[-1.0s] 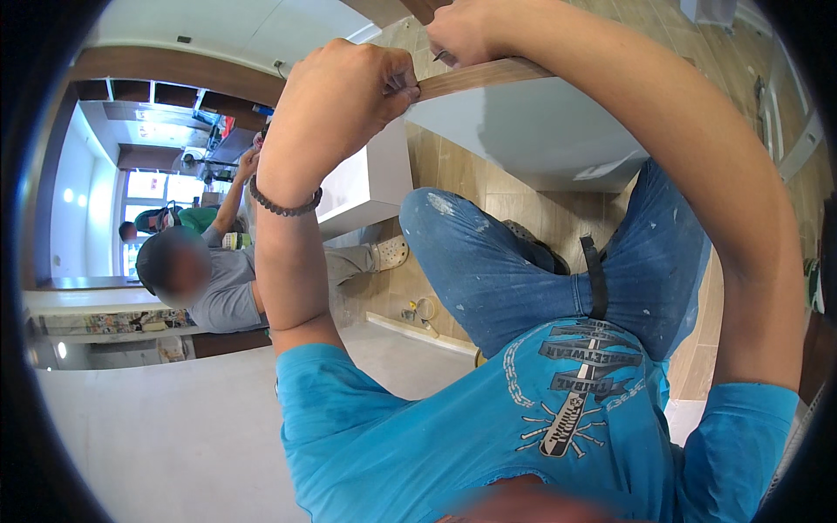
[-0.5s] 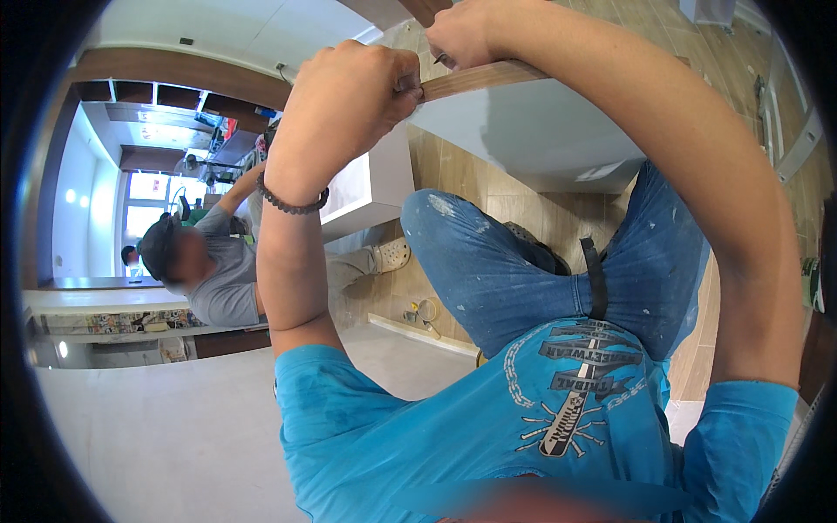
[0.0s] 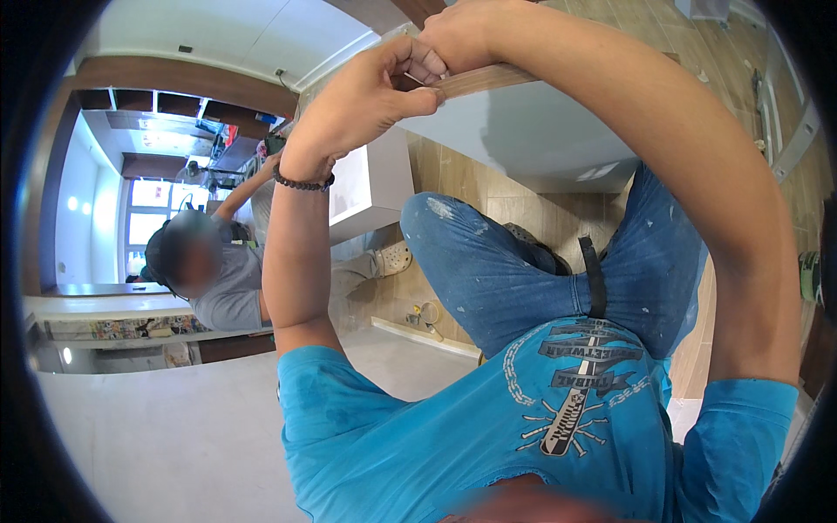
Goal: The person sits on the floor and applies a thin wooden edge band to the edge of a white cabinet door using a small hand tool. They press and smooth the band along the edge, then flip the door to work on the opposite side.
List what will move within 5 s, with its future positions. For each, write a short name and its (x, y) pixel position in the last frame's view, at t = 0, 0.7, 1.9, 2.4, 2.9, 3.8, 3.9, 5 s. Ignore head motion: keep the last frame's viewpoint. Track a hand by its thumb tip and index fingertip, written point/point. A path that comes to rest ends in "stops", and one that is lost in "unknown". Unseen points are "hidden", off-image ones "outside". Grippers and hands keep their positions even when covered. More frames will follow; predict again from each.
white cabinet panel with wooden edge: (543, 133) (544, 134) (520, 153) (531, 151) (523, 157) (531, 129) (534, 126) (548, 114)
small metal hand tool: (417, 80) (419, 80) (445, 71) (454, 64) (449, 63) (474, 39) (480, 36) hidden
left hand: (436, 96)/(439, 84) (438, 101)/(445, 87) (432, 124)/(440, 115) (455, 116)/(448, 112) (449, 122)/(440, 122) outside outside (462, 103)/(462, 103)
right hand: (440, 79)/(442, 65) (441, 77)/(444, 65) (462, 88)/(454, 74) (471, 83)/(465, 65) (469, 79)/(466, 65) (478, 53)/(472, 42) (485, 46)/(483, 37) (486, 27)/(482, 26)

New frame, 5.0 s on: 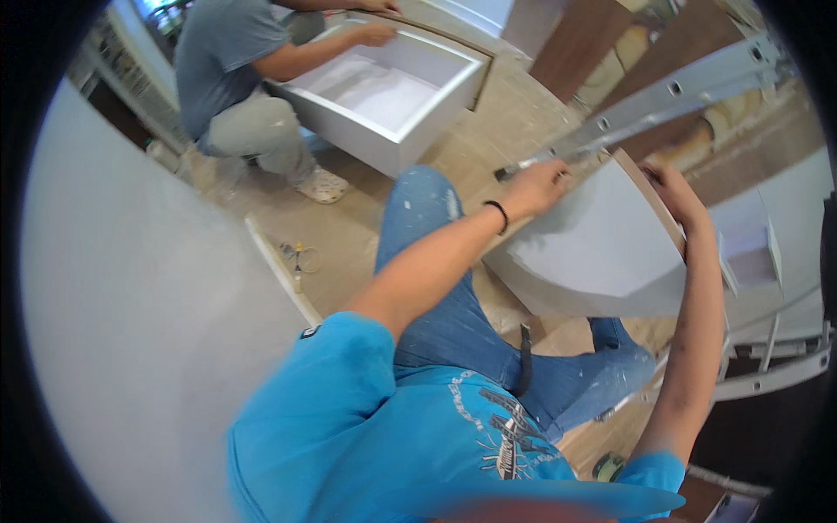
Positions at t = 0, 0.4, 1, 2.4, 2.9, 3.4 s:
left hand: (566, 177)/(559, 172) (568, 172)/(561, 175) (558, 176)/(552, 176) (565, 142)/(569, 148) (602, 171)/(605, 167) (604, 171)/(604, 168)
right hand: (640, 175)/(633, 168) (634, 167)/(627, 163) (632, 188)/(627, 173) (635, 187)/(634, 174) (636, 197)/(636, 184) (638, 196)/(637, 183)

